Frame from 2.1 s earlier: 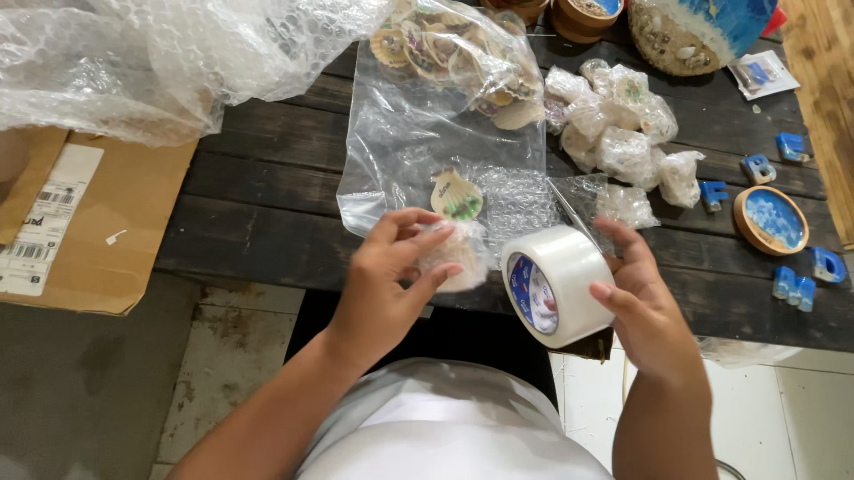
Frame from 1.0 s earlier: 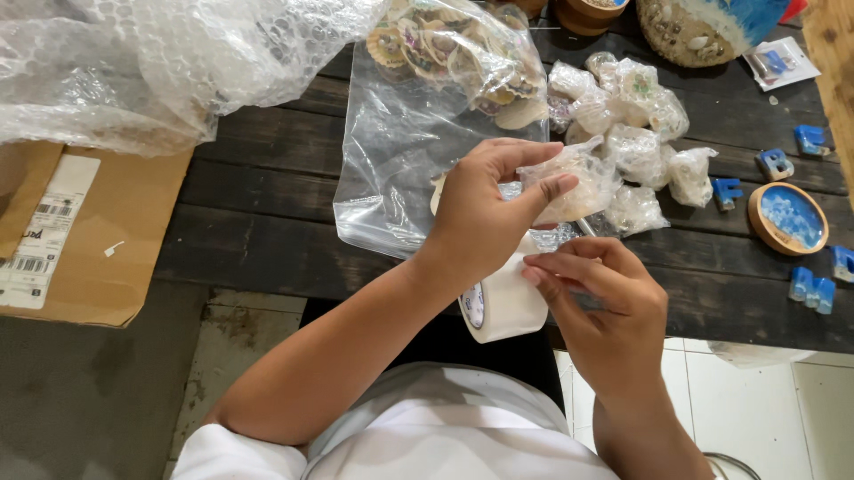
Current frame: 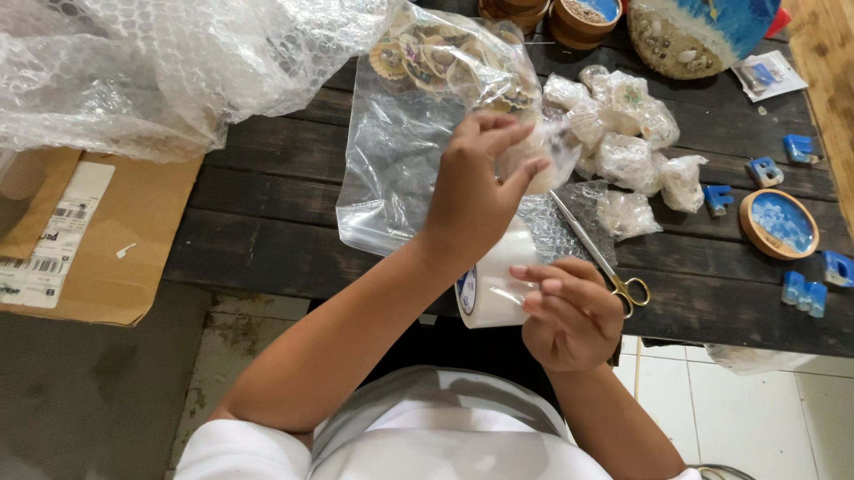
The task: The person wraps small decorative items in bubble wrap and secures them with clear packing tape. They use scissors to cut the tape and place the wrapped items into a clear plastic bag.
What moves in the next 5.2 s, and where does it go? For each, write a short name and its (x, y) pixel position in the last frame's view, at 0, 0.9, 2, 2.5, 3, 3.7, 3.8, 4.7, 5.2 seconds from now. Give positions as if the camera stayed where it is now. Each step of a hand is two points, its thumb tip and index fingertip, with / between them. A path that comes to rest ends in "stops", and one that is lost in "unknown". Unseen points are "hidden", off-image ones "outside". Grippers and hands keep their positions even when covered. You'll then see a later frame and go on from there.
bubble-wrapped shell ornament: (540, 157) (587, 162) (480, 201) (471, 197) (479, 193) (479, 191) (480, 191) (453, 162) (448, 156)
roll of clear packing tape: (496, 281) (511, 285) (490, 282) (489, 278) (488, 275) (496, 272) (497, 273) (485, 248) (495, 250)
left hand: (544, 160)/(531, 124) (600, 173)/(601, 128) (489, 223)/(482, 188) (486, 216)/(494, 194) (484, 213)/(475, 176) (493, 216)/(479, 172) (487, 218)/(462, 173) (465, 183)/(448, 148) (450, 173)/(438, 150)
right hand: (536, 300)/(524, 293) (590, 298)/(586, 296) (512, 172)/(519, 180) (499, 162)/(510, 163) (490, 176)/(497, 163) (474, 175)/(464, 159) (472, 173)/(457, 164) (476, 259)/(494, 184) (469, 255)/(473, 176)

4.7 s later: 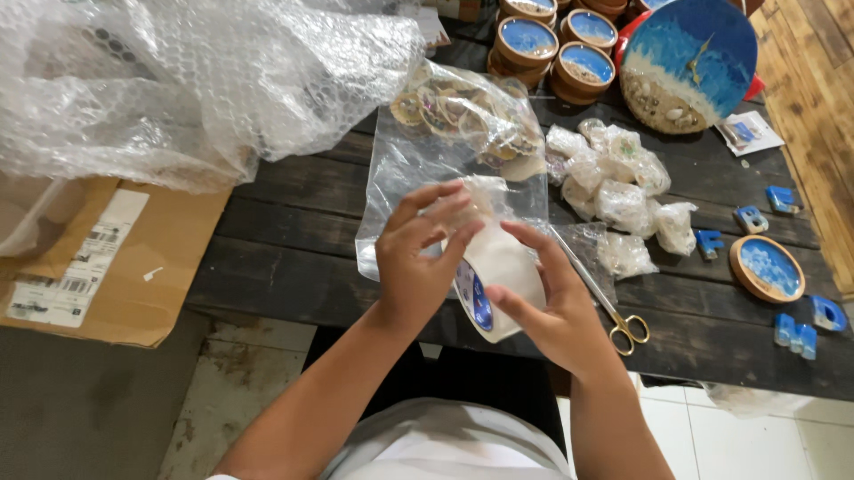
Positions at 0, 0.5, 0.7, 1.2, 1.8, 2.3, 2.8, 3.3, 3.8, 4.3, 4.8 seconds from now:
bubble-wrapped shell ornament: (474, 207) (470, 201) (464, 193) (467, 190) (446, 279) (441, 284) (437, 287) (434, 301) (431, 284) (431, 277) (429, 271)
roll of clear packing tape: (499, 285) (511, 287) (506, 284) (512, 283) (518, 318) (516, 316) (519, 320) (516, 323) (515, 297) (511, 290) (509, 283)
left hand: (484, 225)/(470, 194) (471, 216)/(461, 196) (458, 210)/(462, 193) (467, 235)/(455, 198) (460, 300)/(470, 251) (457, 301)/(463, 278) (455, 303)/(461, 281) (456, 314)/(472, 276) (451, 299)/(455, 273) (451, 291)/(457, 269) (448, 284)/(446, 233)
right hand: (491, 295)/(508, 227) (487, 291)/(492, 219) (487, 284)/(489, 218) (493, 299)/(497, 222) (508, 352)/(490, 275) (507, 350)/(486, 291) (512, 350)/(475, 281) (514, 356)/(471, 285) (514, 327)/(479, 268) (504, 319)/(465, 264) (493, 316)/(480, 253)

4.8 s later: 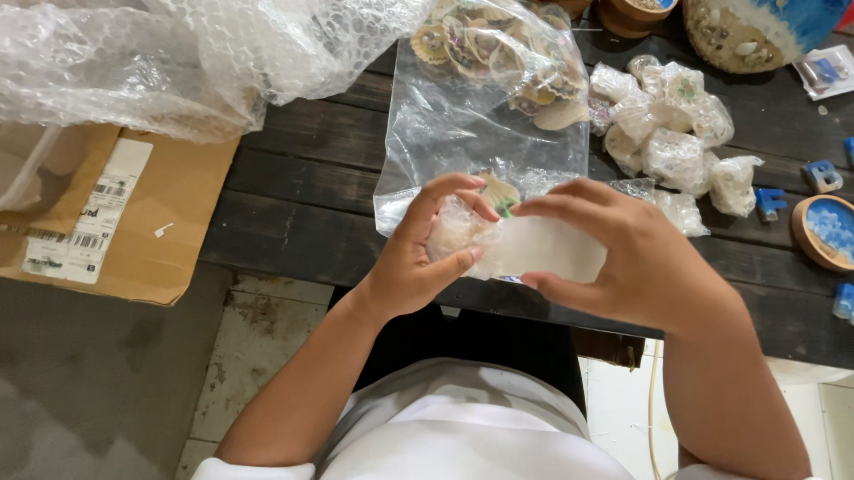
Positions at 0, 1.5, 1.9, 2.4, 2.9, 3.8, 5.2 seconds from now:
bubble-wrapped shell ornament: (458, 233) (479, 214) (515, 228) (517, 212) (512, 214) (504, 221) (505, 229)
roll of clear packing tape: (547, 248) (565, 220) (591, 235) (597, 220) stops
gold-handled scissors: (617, 224) (617, 224) (617, 224) (617, 224) (663, 291) (783, 345) (576, 318)
left hand: (478, 248)/(479, 191) (518, 224)/(486, 200) (558, 245)/(528, 218) (556, 226)/(524, 204) (538, 221)/(507, 200) (526, 230)/(490, 214) (523, 234)/(488, 220)
right hand: (528, 284)/(515, 214) (559, 259)/(550, 179) (597, 235)/(572, 201) (675, 202)/(664, 186) (681, 351)/(685, 331) (766, 428)/(668, 376) (636, 387)/(576, 409)

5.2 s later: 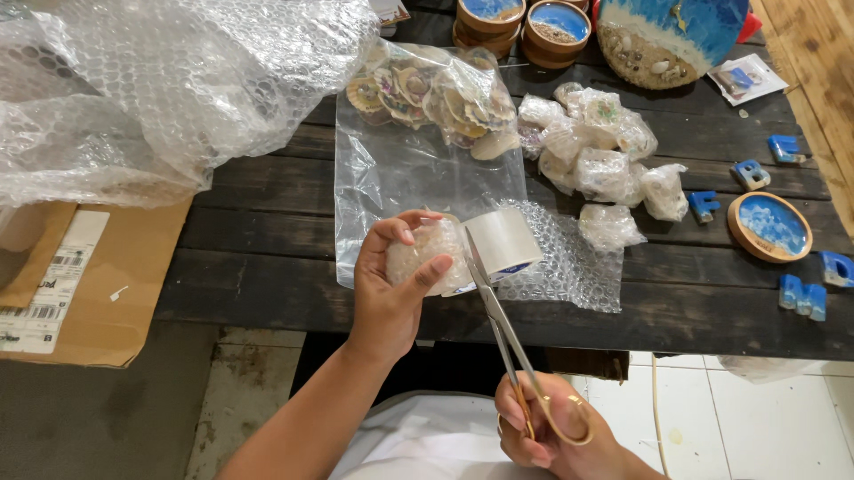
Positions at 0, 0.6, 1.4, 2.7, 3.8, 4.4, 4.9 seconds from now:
bubble-wrapped shell ornament: (426, 256) (422, 260) (421, 257) (433, 260) (453, 269) (478, 241) (478, 265)
gold-handled scissors: (504, 333) (499, 329) (493, 315) (530, 261) (538, 288) stops
left hand: (442, 259)/(409, 249) (431, 261)/(401, 253) (430, 260)/(402, 251) (457, 267)/(422, 249) (491, 297)/(432, 218) (468, 262)/(452, 217) (469, 245)/(480, 213)
right hand: (561, 395)/(521, 425) (561, 387)/(520, 420) (525, 378)/(506, 401) (503, 291)/(518, 241) (496, 284)/(494, 244) (513, 263)/(517, 219) (501, 282)/(505, 239)

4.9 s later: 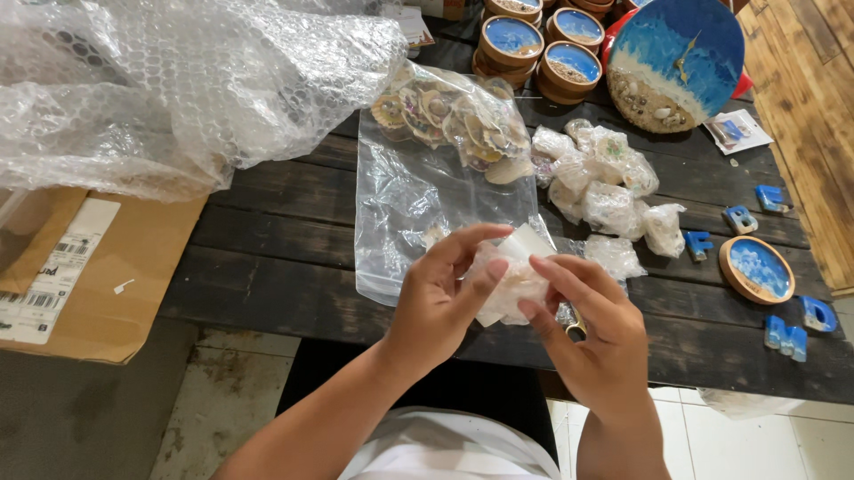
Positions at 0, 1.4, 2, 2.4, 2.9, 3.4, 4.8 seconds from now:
bubble-wrapped shell ornament: (507, 287) (537, 264) (543, 245) (541, 252) (544, 263) (665, 197) (646, 185)
roll of clear packing tape: (523, 253) (523, 253) (523, 253) (523, 253) (523, 253) (523, 253) (721, 325)
left hand: (503, 267)/(512, 237) (502, 262)/(521, 221) (486, 221)/(533, 219) (525, 256)/(526, 229) (521, 259)/(521, 214) (506, 260)/(501, 212) (410, 319)/(414, 316)
right hand: (526, 305)/(534, 264) (602, 283)/(575, 225) (558, 265)/(581, 224) (569, 261)/(581, 218) (564, 260)/(559, 228) (691, 178)/(691, 161) (749, 329)/(744, 353)

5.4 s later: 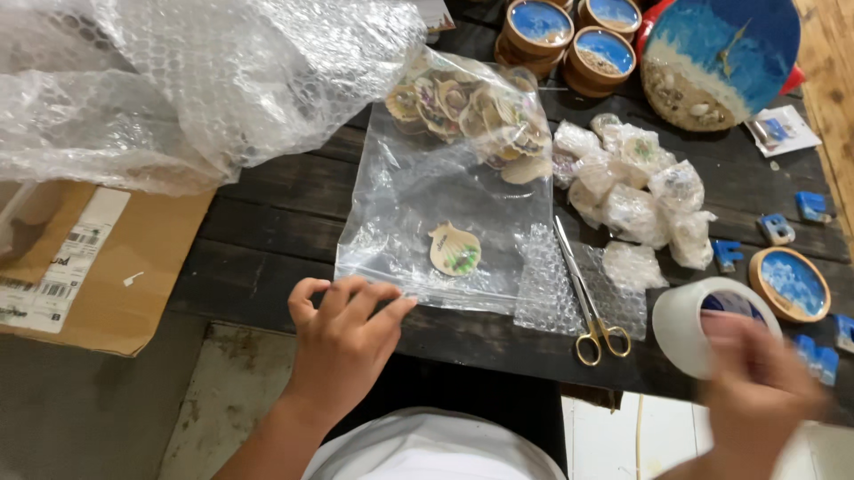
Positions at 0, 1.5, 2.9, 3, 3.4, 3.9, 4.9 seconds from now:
gold-handled scissors: (586, 297) (591, 262) (586, 282) stops
small bubble wrap sheet: (574, 287) (355, 212) (400, 335) (402, 329) (398, 322) (425, 314) (492, 277)
green-painted scallop shell: (455, 251) (455, 251) (455, 251) (455, 251) (455, 251) (455, 251) (632, 289)
left hand: (393, 313)/(410, 303) (350, 265)/(265, 195) (393, 345)/(412, 325) (396, 343)/(410, 321) (403, 339)/(426, 294) (434, 335)/(453, 273) (458, 228)/(457, 234)
right hand: (724, 322)/(727, 318) (612, 306)/(603, 266) (488, 294)/(490, 288) (497, 286)/(499, 283) (500, 290)/(496, 286) (508, 273)/(534, 274) (620, 304)/(668, 272)

